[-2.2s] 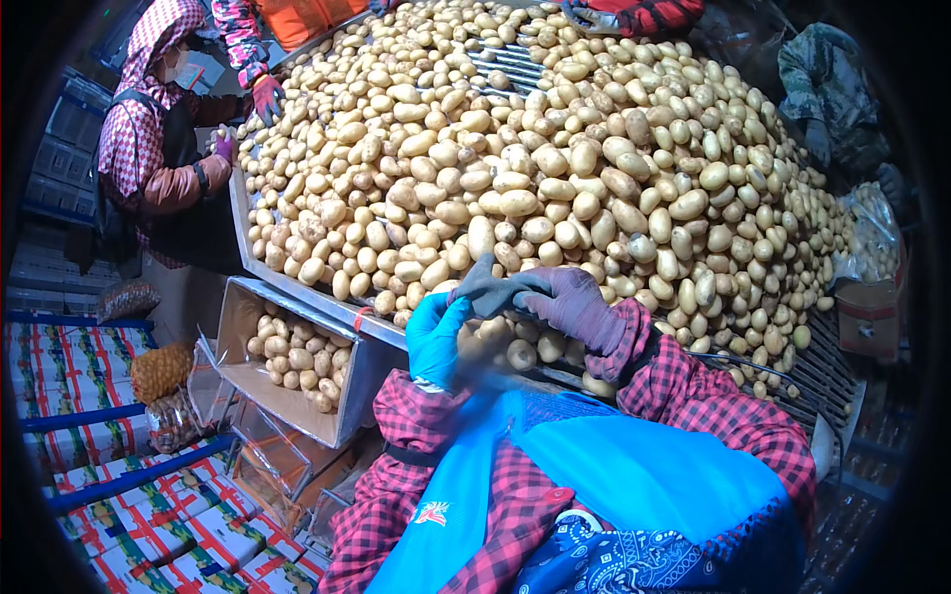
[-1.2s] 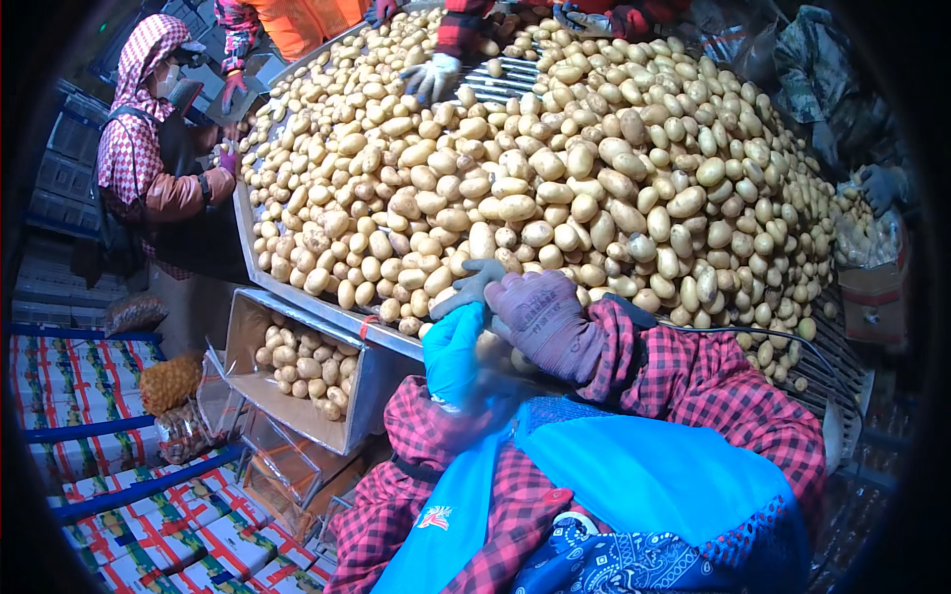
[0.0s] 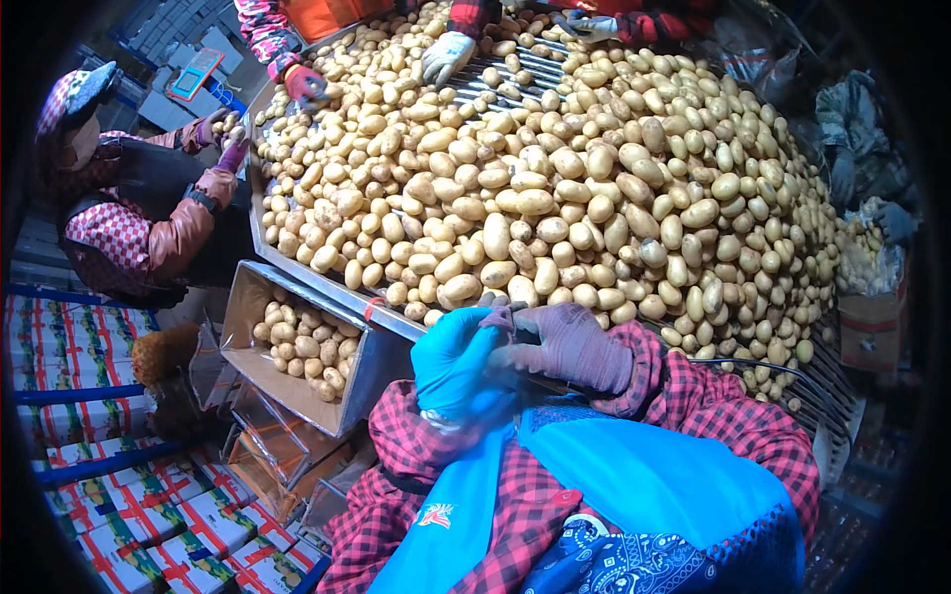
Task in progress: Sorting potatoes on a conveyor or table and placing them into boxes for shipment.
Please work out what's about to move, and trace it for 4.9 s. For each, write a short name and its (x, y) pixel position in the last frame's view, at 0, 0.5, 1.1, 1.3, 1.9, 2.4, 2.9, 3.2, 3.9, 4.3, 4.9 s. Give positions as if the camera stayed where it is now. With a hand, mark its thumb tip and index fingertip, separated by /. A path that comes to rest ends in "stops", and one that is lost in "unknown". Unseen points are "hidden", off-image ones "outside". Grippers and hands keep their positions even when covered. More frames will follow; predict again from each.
left hand: (489, 325)/(490, 313) (519, 356)/(533, 316) (493, 330)/(492, 283) (425, 252)/(442, 200) (513, 273)/(515, 241) (496, 236)/(470, 189) (491, 289)/(486, 265) (475, 294)/(474, 268) (507, 285)/(503, 250) (426, 203)/(444, 183) (453, 240)/(464, 226)
right hand: (508, 359)/(508, 341) (514, 337)/(506, 326) (476, 356)/(491, 353) (461, 373)/(482, 372) (455, 389)/(480, 385) (492, 352)/(500, 347) (501, 333)/(509, 351) (488, 328)/(491, 339) (458, 381)/(467, 372) (471, 325)/(478, 315) (470, 347)/(479, 343)

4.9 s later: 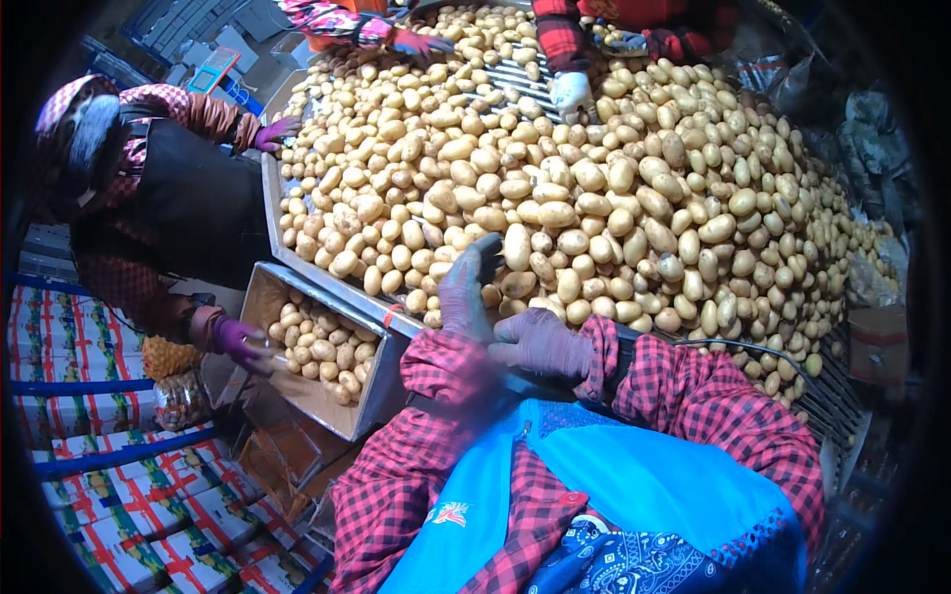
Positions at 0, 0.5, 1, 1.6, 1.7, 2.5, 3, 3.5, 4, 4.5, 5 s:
smooth oval yellow potato: hidden hidden (420, 288) (381, 309) (382, 310) (373, 304) (378, 312) (387, 319) (402, 350) (327, 404) (277, 427)
plump yellow potato: hidden hidden hidden hidden hidden hidden hidden (409, 233) (346, 323) (308, 386) (263, 433)
left hand: (475, 253)/(486, 238) (403, 280)/(436, 275) (398, 263)/(430, 251) (357, 280)/(401, 273) (360, 282)/(401, 275) (355, 274)/(389, 267) (353, 282)/(393, 275) (376, 278)/(409, 270) (370, 296)/(410, 289) (287, 392)/(306, 362) (278, 421)/(271, 421)
right hand: (489, 358)/(497, 355) (448, 166)/(454, 149) (422, 251)/(412, 218) (520, 168)/(526, 138) (520, 195)/(522, 159) (467, 291)/(466, 253) (443, 188)/(437, 157) (425, 203)/(391, 235) (394, 331)/(372, 297) (449, 266)/(442, 239) (451, 278)/(445, 250)

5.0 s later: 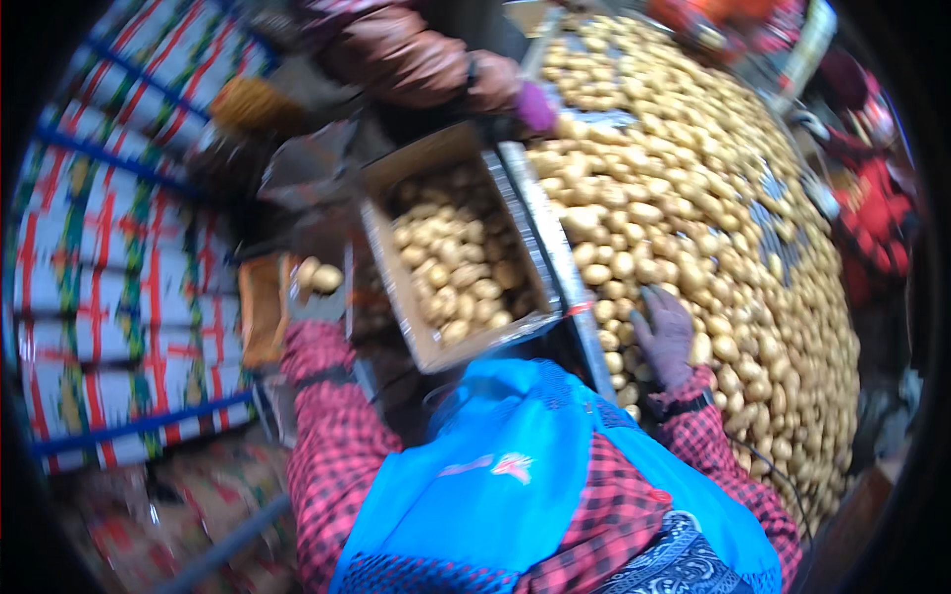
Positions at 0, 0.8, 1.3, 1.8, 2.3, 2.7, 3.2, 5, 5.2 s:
left hand: (336, 274)/(324, 266) (619, 257)/(618, 210) (617, 203)/(606, 173) (613, 321)/(626, 288) (611, 320)/(624, 286) (612, 320)/(625, 288) (612, 317)/(624, 285) (626, 305)/(651, 290) (637, 291)/(652, 279)
right hand: (634, 316)/(647, 292) (622, 202)/(655, 168) (664, 259)/(681, 249) (658, 248)/(669, 213) (679, 202)/(696, 177) (663, 229)/(664, 196) (671, 251)/(679, 236) (717, 256)/(696, 266) (687, 274)/(669, 291)

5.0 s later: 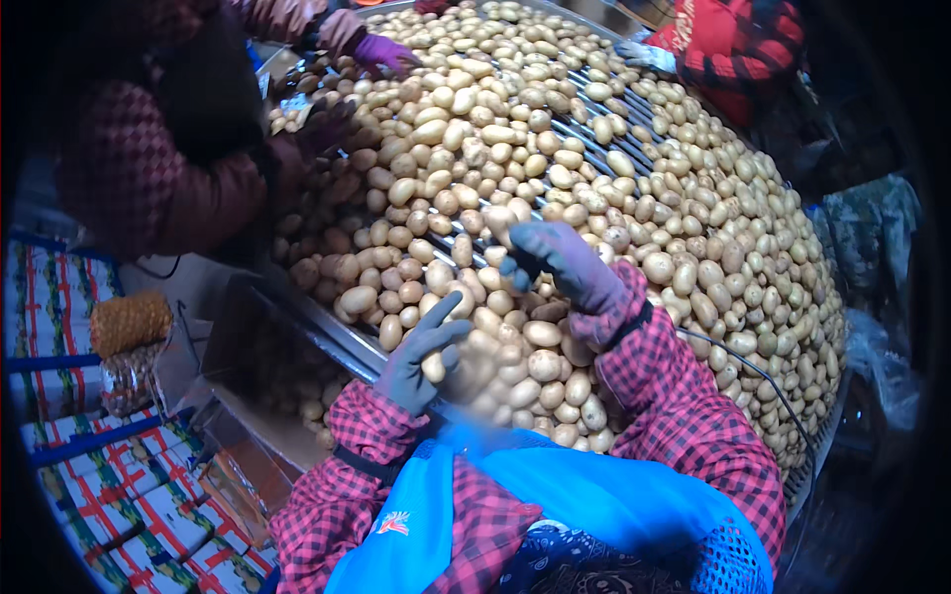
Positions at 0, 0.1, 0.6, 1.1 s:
small yellow potato: (434, 364) (431, 369) (345, 389) (282, 531)
small elongated potato: hidden hidden (326, 367) (263, 510)
left hand: (451, 349)/(465, 319) (446, 337)/(461, 306) (308, 369)/(329, 338) (255, 518)/(253, 496)
right hand: (514, 232)/(504, 252) (486, 283)/(486, 305) (464, 309)/(462, 265) (480, 285)/(470, 246)

